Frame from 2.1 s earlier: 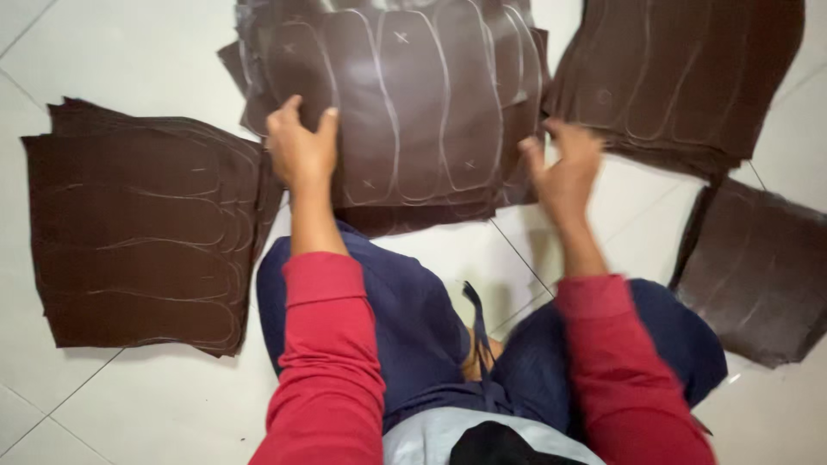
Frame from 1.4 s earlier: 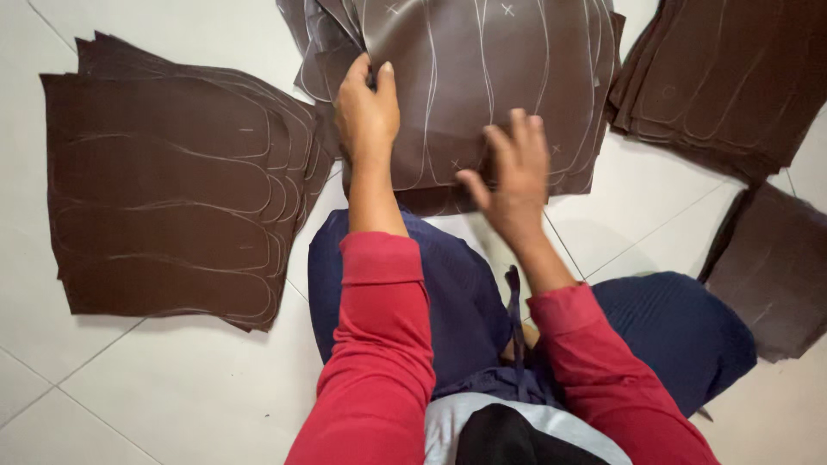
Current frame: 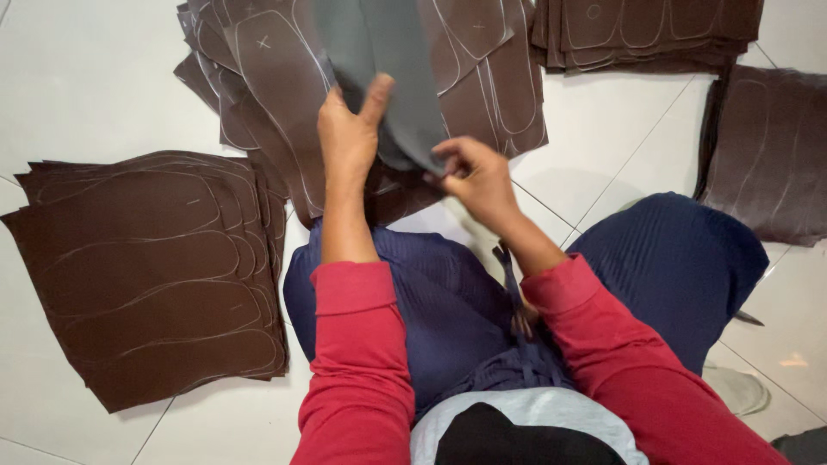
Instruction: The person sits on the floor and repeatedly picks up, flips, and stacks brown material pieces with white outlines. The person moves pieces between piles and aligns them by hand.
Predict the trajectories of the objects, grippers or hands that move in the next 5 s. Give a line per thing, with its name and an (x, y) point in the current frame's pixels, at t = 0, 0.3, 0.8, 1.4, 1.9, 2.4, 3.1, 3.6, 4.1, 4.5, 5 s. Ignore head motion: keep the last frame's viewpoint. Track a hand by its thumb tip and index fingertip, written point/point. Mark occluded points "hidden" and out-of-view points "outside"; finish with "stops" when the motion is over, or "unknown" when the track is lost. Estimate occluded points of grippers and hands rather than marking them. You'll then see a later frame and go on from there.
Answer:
bunch of brown sheets marked X: (394, 84) (418, 92) (404, 95) (422, 76) (404, 81) (416, 104) (476, 105) (455, 94) (460, 114) (440, 120) (427, 112)
left hand: (391, 76)/(352, 78) (345, 71)/(336, 71) (372, 80)/(387, 87) (388, 93)/(382, 87) (369, 81)/(382, 74) (300, 92)/(309, 71) (574, 118)/(564, 92) (395, 98)/(340, 89) (410, 125)/(378, 119) (379, 137)/(366, 147) (374, 138)/(352, 133)
right hand: (431, 178)/(438, 154) (498, 129)/(498, 133) (438, 157)/(447, 145) (500, 51)/(532, 34) (451, 113)/(463, 82) (541, 145)/(545, 144) (570, 131)/(547, 139) (524, 115)/(523, 105) (535, 139)/(569, 120) (654, 157)/(666, 146) (680, 301)/(696, 290)

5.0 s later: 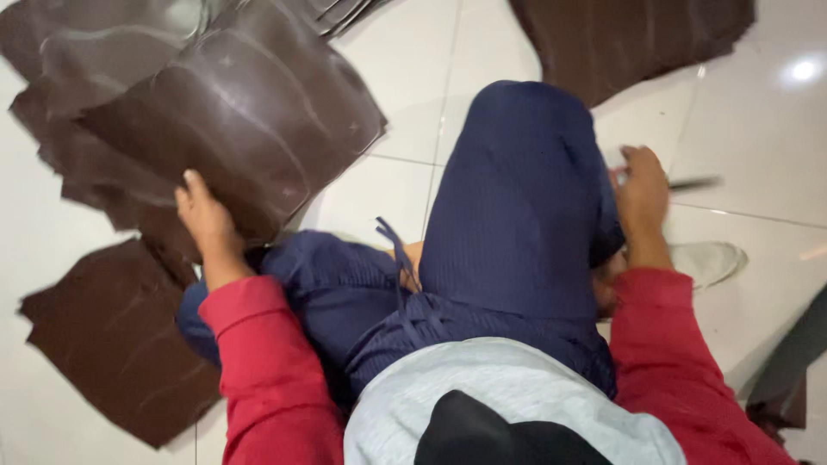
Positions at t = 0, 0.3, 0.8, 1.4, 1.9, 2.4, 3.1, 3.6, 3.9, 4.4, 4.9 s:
bunch of brown sheets marked X: (239, 123) (277, 119) (311, 103) (305, 130) (318, 123) (291, 126) (275, 134) (239, 132) (219, 128) (176, 138) (190, 144)
left hand: (187, 173)/(186, 175) (247, 138)/(244, 150) (329, 140)/(314, 126) (306, 152)/(330, 149) (301, 152)/(319, 151) (222, 182)/(182, 189) (330, 144)/(288, 116) (207, 162)/(228, 153) (226, 148)/(232, 161) (245, 141)/(223, 123) (166, 152)/(188, 144)
right hand: (613, 171)/(625, 151) (602, 132)/(613, 111) (318, 138)/(328, 129) (326, 139)/(321, 117) (341, 149)/(352, 138) (386, 83)/(378, 69) (337, 136)/(340, 146) (310, 101)/(325, 115) (320, 82)/(316, 79) (241, 120)/(253, 115) (266, 113)/(269, 113)

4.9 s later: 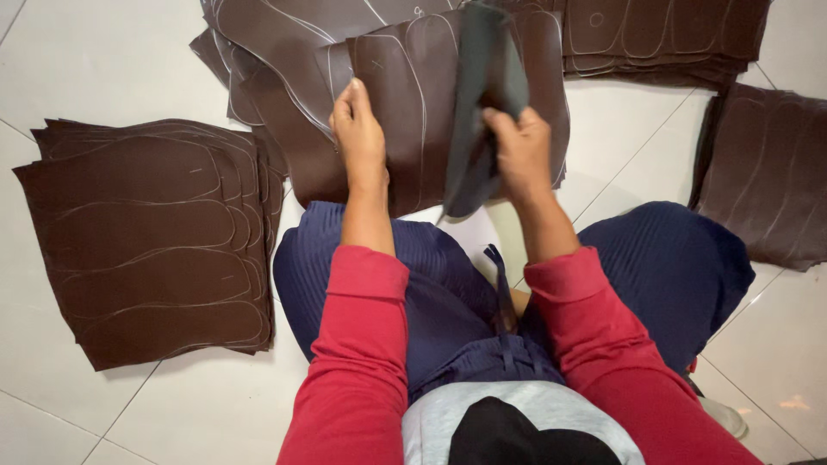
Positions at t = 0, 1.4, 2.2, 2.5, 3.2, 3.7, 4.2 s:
bunch of brown sheets marked X: (446, 110) (477, 115) (660, 148) (719, 199) (751, 276) (767, 314) (767, 314)
brown outlined sheet marked 8: (327, 42) (327, 42) (327, 42) (327, 42) (327, 42) (334, 20) (359, 6)
left hand: (354, 84)/(360, 84) (385, 108)/(374, 97) (399, 99)/(377, 78) (375, 107)/(338, 81) (334, 108)/(269, 94) (332, 95)/(270, 89) (360, 93)/(305, 70)
right hand: (490, 114)/(485, 113) (396, 191)/(420, 128) (661, 158)/(654, 137) (789, 196)/(789, 182) unknown

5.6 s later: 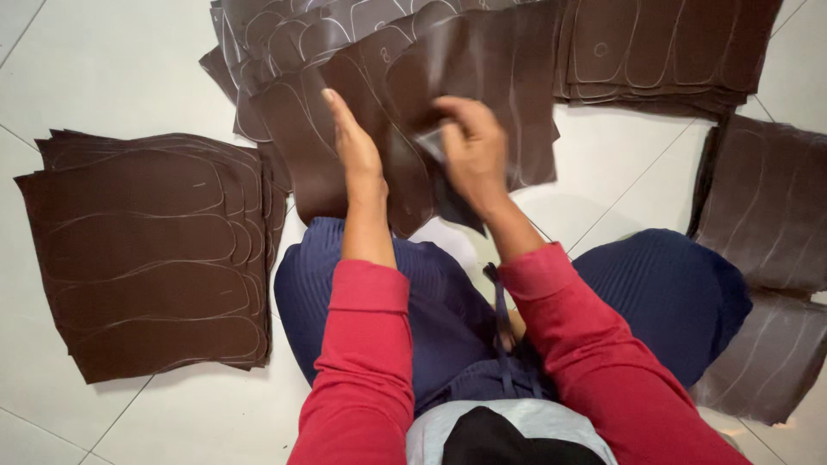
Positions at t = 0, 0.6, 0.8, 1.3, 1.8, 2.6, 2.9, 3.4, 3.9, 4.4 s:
brown outlined sheet marked 8: (472, 97) (446, 110) (431, 106) (556, 174) (579, 177) (591, 183) (606, 183) (606, 183) hidden hidden
brown outlined sheet marked 8: hidden hidden hidden (427, 110) (427, 110) (404, 134) (413, 131) (459, 120) (584, 187) (595, 197)
brown outlined sheet marked 8: hidden hidden hidden hidden hidden hidden hidden hidden (375, 121) (420, 126)
left hand: (328, 98)/(331, 93) (377, 95)/(372, 115) (372, 94)/(358, 104) (499, 230)/(502, 222) (472, 138)/(466, 121) (313, 131)/(242, 144) (307, 125)/(287, 120) (322, 108)/(305, 94) (474, 155)/(464, 144) (344, 106)/(341, 101)
right hand: (451, 125)/(444, 102) (476, 136)/(504, 99) (477, 138)/(503, 99) (577, 127)/(586, 95) (656, 194)/(658, 181) (667, 192)/(689, 180) (558, 147)/(582, 122) (523, 139)/(533, 127) (630, 183)/(635, 178) (633, 201)/(647, 200)

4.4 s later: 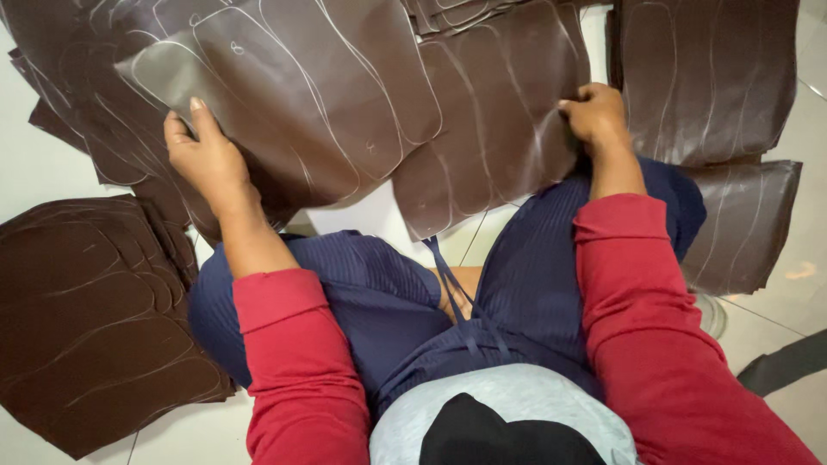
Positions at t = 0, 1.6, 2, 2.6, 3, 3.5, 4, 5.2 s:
brown outlined sheet marked 8: (491, 116) (538, 181) (538, 181) hidden hidden hidden hidden hidden
brown outlined sheet marked 8: (291, 97) (372, 108) (437, 112) (510, 116) (526, 155) (526, 155) (526, 155) hidden
brown outlined sheet marked 8: hidden hidden (339, 184) (339, 184) (339, 184) (299, 140) (259, 125) (522, 112)
left hand: (193, 101)/(192, 96) (319, 80)/(305, 77) unknown
right hand: (563, 104)/(578, 98) (565, 135)/(572, 135) (644, 74)/(609, 62) (583, 123)/(591, 122) (540, 197)/(534, 163) (439, 229)/(425, 221) (401, 209)/(397, 196) (587, 115)/(596, 96)

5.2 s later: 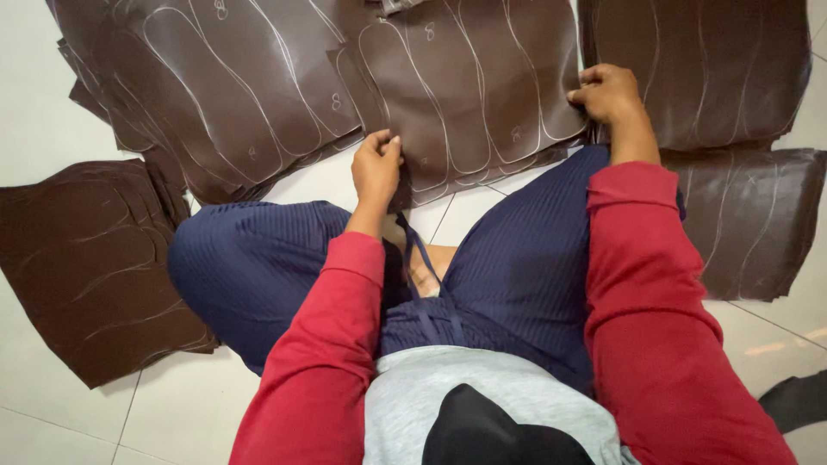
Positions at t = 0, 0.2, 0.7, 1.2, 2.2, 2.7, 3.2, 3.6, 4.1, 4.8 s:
brown outlined sheet marked 8: (472, 84) (460, 90) (470, 96) (465, 103) (481, 84) (481, 84) (481, 84) hidden hidden hidden
brown outlined sheet marked 8: (246, 84) (246, 84) (246, 84) (246, 84) (257, 77) (394, 65) (585, 47) (471, 96) (467, 98) (483, 80)
left hand: (394, 142)/(389, 138) (390, 149)/(380, 147) (410, 139)/(387, 131) (387, 144)/(353, 131) (229, 98)/(209, 104) unknown
right hand: (566, 95)/(577, 76) (562, 103)/(573, 85) (571, 100)/(583, 83) (563, 106)/(576, 95) (559, 101)/(585, 96) (557, 49)/(580, 38) (617, 23)/(572, 28) (556, 83)/(572, 66) (555, 91)/(573, 72) (567, 62)/(576, 63)

